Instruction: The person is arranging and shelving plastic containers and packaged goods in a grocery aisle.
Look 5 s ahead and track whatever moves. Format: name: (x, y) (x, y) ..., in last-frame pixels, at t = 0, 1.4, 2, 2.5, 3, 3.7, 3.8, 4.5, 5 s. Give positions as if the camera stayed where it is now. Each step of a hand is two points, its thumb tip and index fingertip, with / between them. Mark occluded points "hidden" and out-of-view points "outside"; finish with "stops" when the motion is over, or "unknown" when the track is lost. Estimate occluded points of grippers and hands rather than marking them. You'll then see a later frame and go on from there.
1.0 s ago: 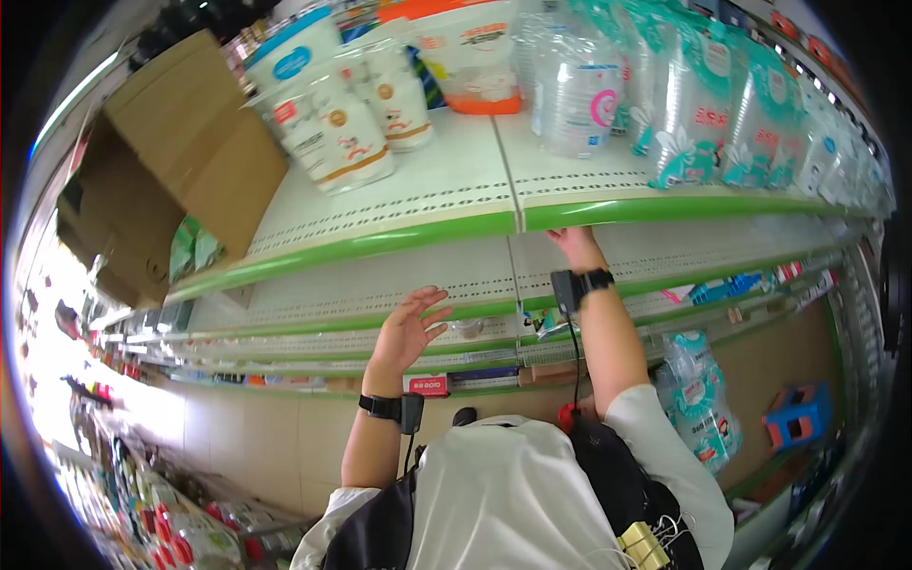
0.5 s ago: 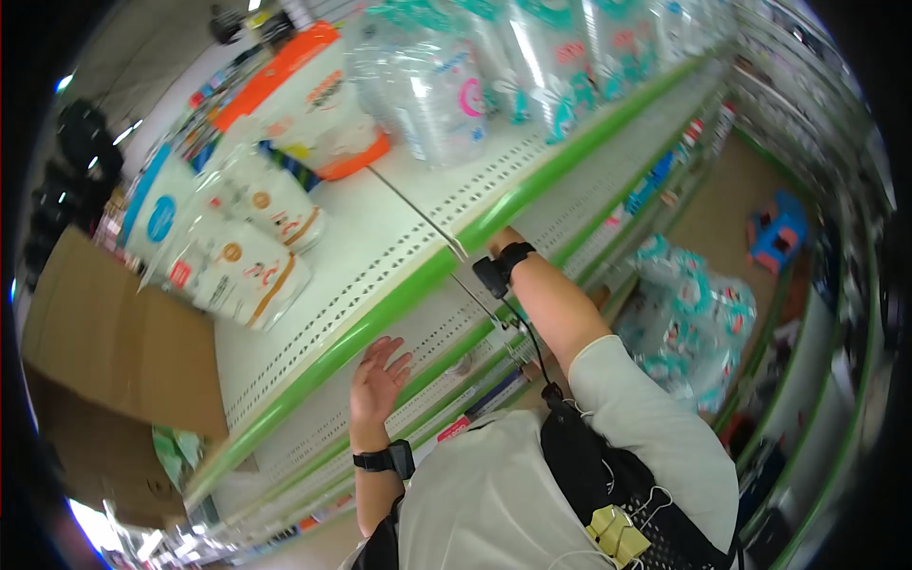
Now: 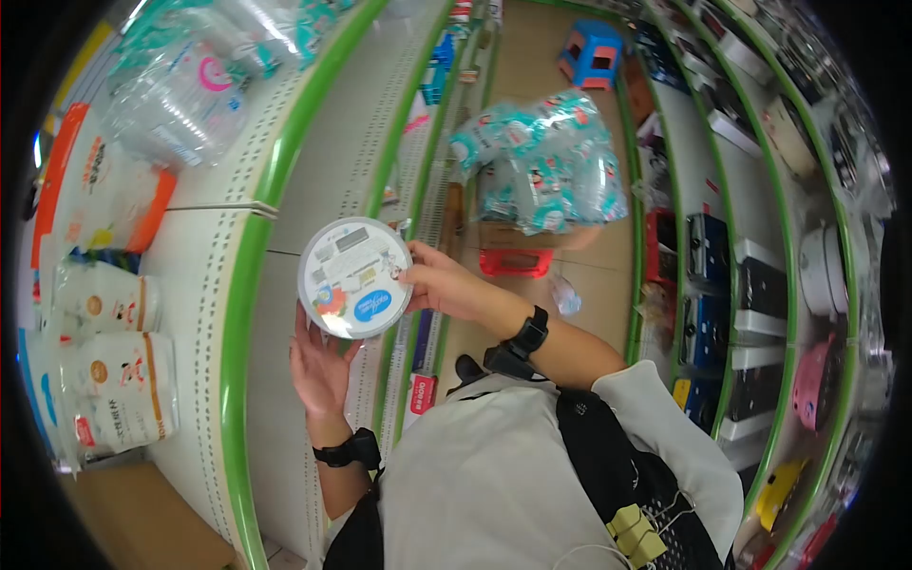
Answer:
round white pack of plastic bowls: (355, 276) (728, 247) (694, 137) (678, 76) (687, 47) outside outside outside hidden
left hand: (290, 332)/(308, 298) (725, 229)/(718, 231) (701, 115)/(690, 120) (689, 59)/(683, 65) (683, 21)/(681, 29) outside outside outside outside
right hand: (398, 268)/(389, 254) (772, 253)/(762, 247) (736, 121)/(725, 123) (712, 55)/(706, 58) (712, 33)/(706, 36) outside outside outside outside

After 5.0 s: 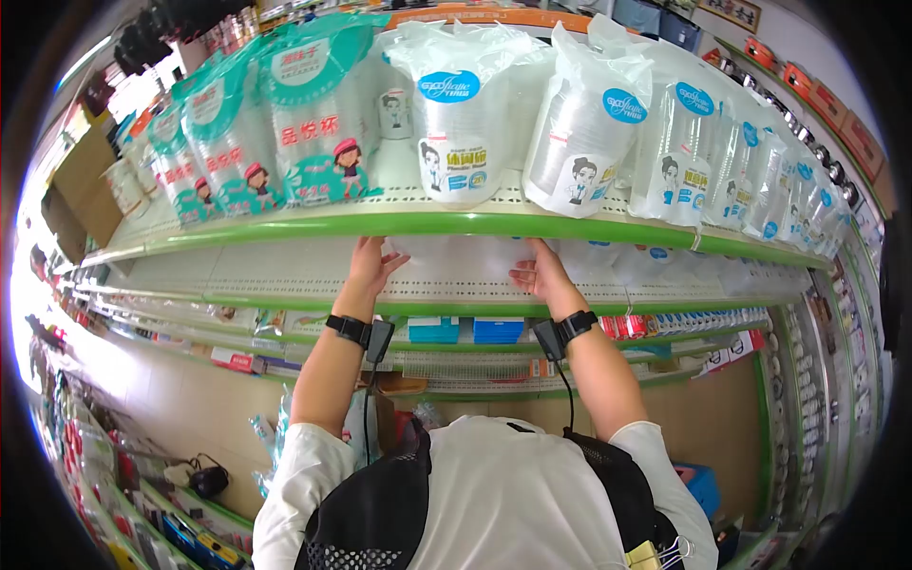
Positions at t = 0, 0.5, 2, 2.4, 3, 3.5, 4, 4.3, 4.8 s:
left hand: (386, 224)/(388, 221) (421, 187)/(433, 181) outside outside outside outside outside/(308, 559) (290, 555)/(299, 542) (294, 545)/(306, 532)
right hand: (530, 229)/(524, 244) (552, 223)/(542, 238) (542, 404)/(537, 404) (513, 478)/(507, 474) (462, 520)/(457, 511) (369, 483)/(369, 475) (317, 503)/(311, 475) (308, 516)/(305, 480) (308, 521)/(302, 484)

